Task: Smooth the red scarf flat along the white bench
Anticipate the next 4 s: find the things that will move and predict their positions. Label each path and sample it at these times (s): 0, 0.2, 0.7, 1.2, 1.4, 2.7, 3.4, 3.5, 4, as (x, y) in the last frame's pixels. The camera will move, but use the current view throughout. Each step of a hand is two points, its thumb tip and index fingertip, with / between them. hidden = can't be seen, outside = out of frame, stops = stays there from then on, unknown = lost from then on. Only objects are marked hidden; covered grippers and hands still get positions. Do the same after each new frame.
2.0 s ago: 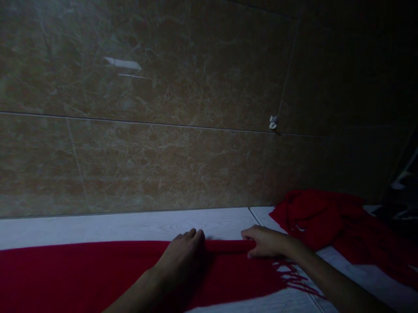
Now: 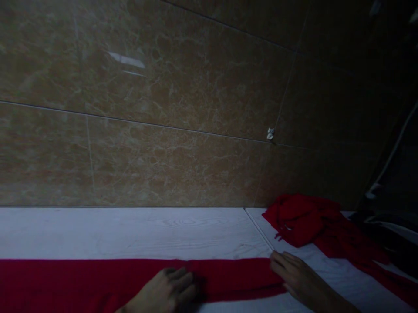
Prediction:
long red fringed scarf: (134, 280) (139, 280) (142, 278) (141, 278) (143, 277) (115, 271) (136, 268) (135, 266) (127, 269)
left hand: (197, 298)/(194, 298) (198, 296)/(202, 298) (196, 305)/(208, 306) (205, 287)/(210, 285) (209, 275)/(220, 261) (24, 269)/(41, 251) (110, 271)/(122, 266) (107, 266)/(122, 262) (114, 279)/(130, 263)
right hand: (293, 281)/(268, 271) (295, 288)/(272, 280) (292, 286)/(272, 283) (252, 271)/(241, 253) (245, 275)/(235, 252) (230, 258)/(225, 237) (219, 257)/(215, 238) (189, 262)/(186, 240) (163, 275)/(153, 248)

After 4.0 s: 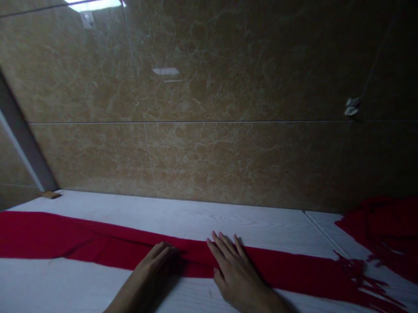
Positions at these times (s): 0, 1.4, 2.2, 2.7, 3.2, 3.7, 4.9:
long red fringed scarf: (186, 258) (169, 257) (181, 259) (185, 257) (185, 259) (191, 259) (194, 259)
left hand: (177, 265)/(187, 254) (126, 239)/(132, 253) (161, 234)/(157, 246) (153, 257)/(133, 276) unknown
right hand: (218, 273)/(205, 243) (222, 277)/(206, 257) (223, 276)/(216, 248) (247, 269)/(237, 246) (273, 263)/(264, 241) (260, 258)/(251, 238) (298, 284)/(285, 250)

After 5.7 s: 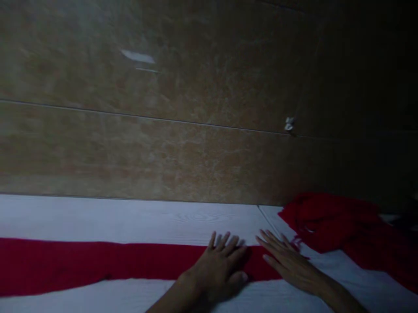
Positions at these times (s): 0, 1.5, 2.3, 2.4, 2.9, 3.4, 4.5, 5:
long red fringed scarf: (147, 262) (121, 262) (120, 266) (119, 267) (122, 267) (127, 266) (150, 265) (240, 261)
left hand: (244, 279)/(245, 247) (38, 243)/(17, 261) outside outside (37, 259)/(39, 261) (90, 269)/(103, 241) (123, 273)/(134, 246) (187, 261)/(196, 245)
right hand: (260, 257)/(252, 238) (238, 262)/(226, 253) (243, 265)/(234, 252) (243, 265)/(234, 251) (235, 262)/(229, 243) (202, 270)/(200, 244) (279, 259)/(272, 241) (192, 254)/(193, 235)

